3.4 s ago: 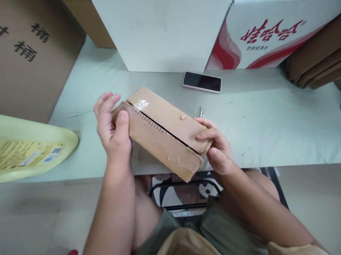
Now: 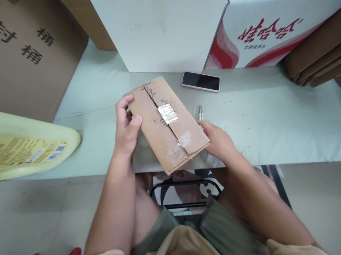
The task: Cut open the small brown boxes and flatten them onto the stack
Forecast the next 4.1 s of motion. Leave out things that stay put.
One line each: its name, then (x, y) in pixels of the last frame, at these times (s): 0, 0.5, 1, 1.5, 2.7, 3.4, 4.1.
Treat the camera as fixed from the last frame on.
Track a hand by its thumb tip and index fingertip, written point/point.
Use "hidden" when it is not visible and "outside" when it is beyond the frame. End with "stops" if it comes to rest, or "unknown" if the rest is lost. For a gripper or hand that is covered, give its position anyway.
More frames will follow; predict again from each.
small brown cardboard box: (166, 125) (167, 124) (167, 123) (160, 108) (162, 108) (167, 109) (170, 109)
white utility knife: (201, 118) (212, 103) (229, 111) (249, 123) (224, 146) (243, 154) (244, 155)
left hand: (144, 113)/(134, 98) (141, 113)/(135, 97) (180, 178)/(178, 135) (174, 147)/(168, 118) (175, 149)/(170, 121) (174, 156)/(169, 117) (180, 158)/(165, 107)
right hand: (197, 135)/(194, 125) (210, 121)/(203, 109) (213, 117)/(218, 105) (263, 123)/(238, 117) (199, 138)/(196, 139) (209, 140)/(203, 144) (204, 142)/(203, 142)

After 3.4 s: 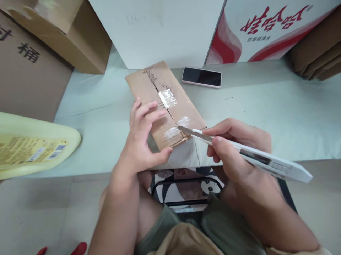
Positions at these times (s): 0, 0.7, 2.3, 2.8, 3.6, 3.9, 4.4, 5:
small brown cardboard box: (166, 106) (171, 106) (175, 104) (174, 103) (175, 104) (177, 103) (182, 110) (143, 94)
white utility knife: (245, 152) (245, 153) (272, 155) (210, 116) (203, 123) stops
left hand: (174, 154)/(168, 114) (179, 156)/(163, 104) (178, 149)/(161, 102) (173, 146)/(155, 102) (133, 118)/(138, 123) (136, 113)/(142, 113) (144, 124)/(142, 124) (91, 101)/(113, 97)
right hand: (209, 138)/(203, 142) (204, 139)/(203, 140) (262, 139)/(226, 131) (211, 126)/(205, 115) (200, 135)/(195, 111) (194, 131)/(203, 119) (230, 110)/(218, 111) (221, 107)/(226, 98)

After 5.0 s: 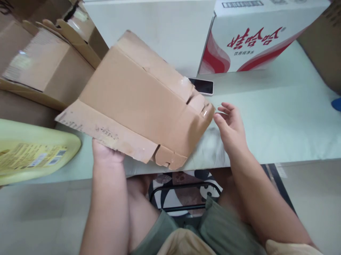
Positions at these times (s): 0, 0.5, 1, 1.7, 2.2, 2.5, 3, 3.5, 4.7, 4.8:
small brown cardboard box: (141, 103) (162, 105) (193, 75) (330, 47) (305, 51) stops
small brown cardboard box: (51, 74) (51, 74) (51, 74) (51, 74) (51, 74) (51, 74) (56, 81) (148, 132) (170, 133) (169, 135)
left hand: (94, 110)/(114, 105) (109, 114)/(110, 111) (99, 122)/(103, 123) (108, 118)/(108, 122) (103, 117)/(103, 120) (78, 125)/(80, 130) (55, 129)/(60, 136) (19, 128)/(49, 118) (137, 115)/(138, 114) (136, 117)/(138, 117)
right hand: (212, 113)/(218, 105) (217, 113)/(211, 113) (219, 120)/(224, 131) (320, 78)/(318, 84) (263, 87)/(266, 84) (175, 95)/(168, 87) (0, 76)/(33, 94) (170, 157)/(163, 145) (188, 177)/(178, 156) (190, 178)/(180, 158)

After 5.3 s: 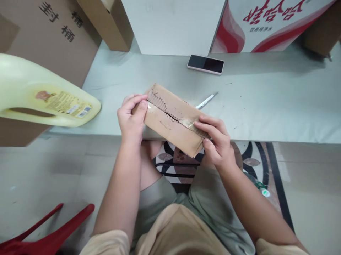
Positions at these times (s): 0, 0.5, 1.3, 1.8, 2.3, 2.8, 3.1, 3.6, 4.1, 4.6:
white utility knife: (206, 101) (206, 101) (206, 101) (206, 101) (203, 103) (226, 134) (218, 161) (196, 159) (194, 158) (227, 134)
small brown cardboard box: (175, 120) (174, 114) (171, 111) (171, 112) (172, 111) (171, 110) (172, 109) (172, 109) (172, 110) (168, 108)
left hand: (145, 101)/(146, 97) (134, 92)/(134, 93) (135, 119)/(138, 120) (148, 109)/(155, 107) (146, 109)/(154, 106) (148, 114)/(155, 105) stops
right hand: (203, 138)/(192, 126) (203, 136)/(201, 121) (179, 135)/(179, 131) (187, 133)/(182, 127) (192, 116)/(198, 115) (233, 148)/(228, 143) (210, 168)/(206, 164) (194, 157)/(184, 153) (193, 156)/(184, 152) (218, 144)/(221, 131)

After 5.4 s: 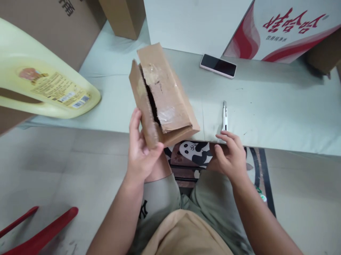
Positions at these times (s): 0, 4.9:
small brown cardboard box: (161, 97) outside
left hand: (163, 145)/(142, 112) (170, 121)/(172, 127)
right hand: (216, 145)/(214, 137) outside

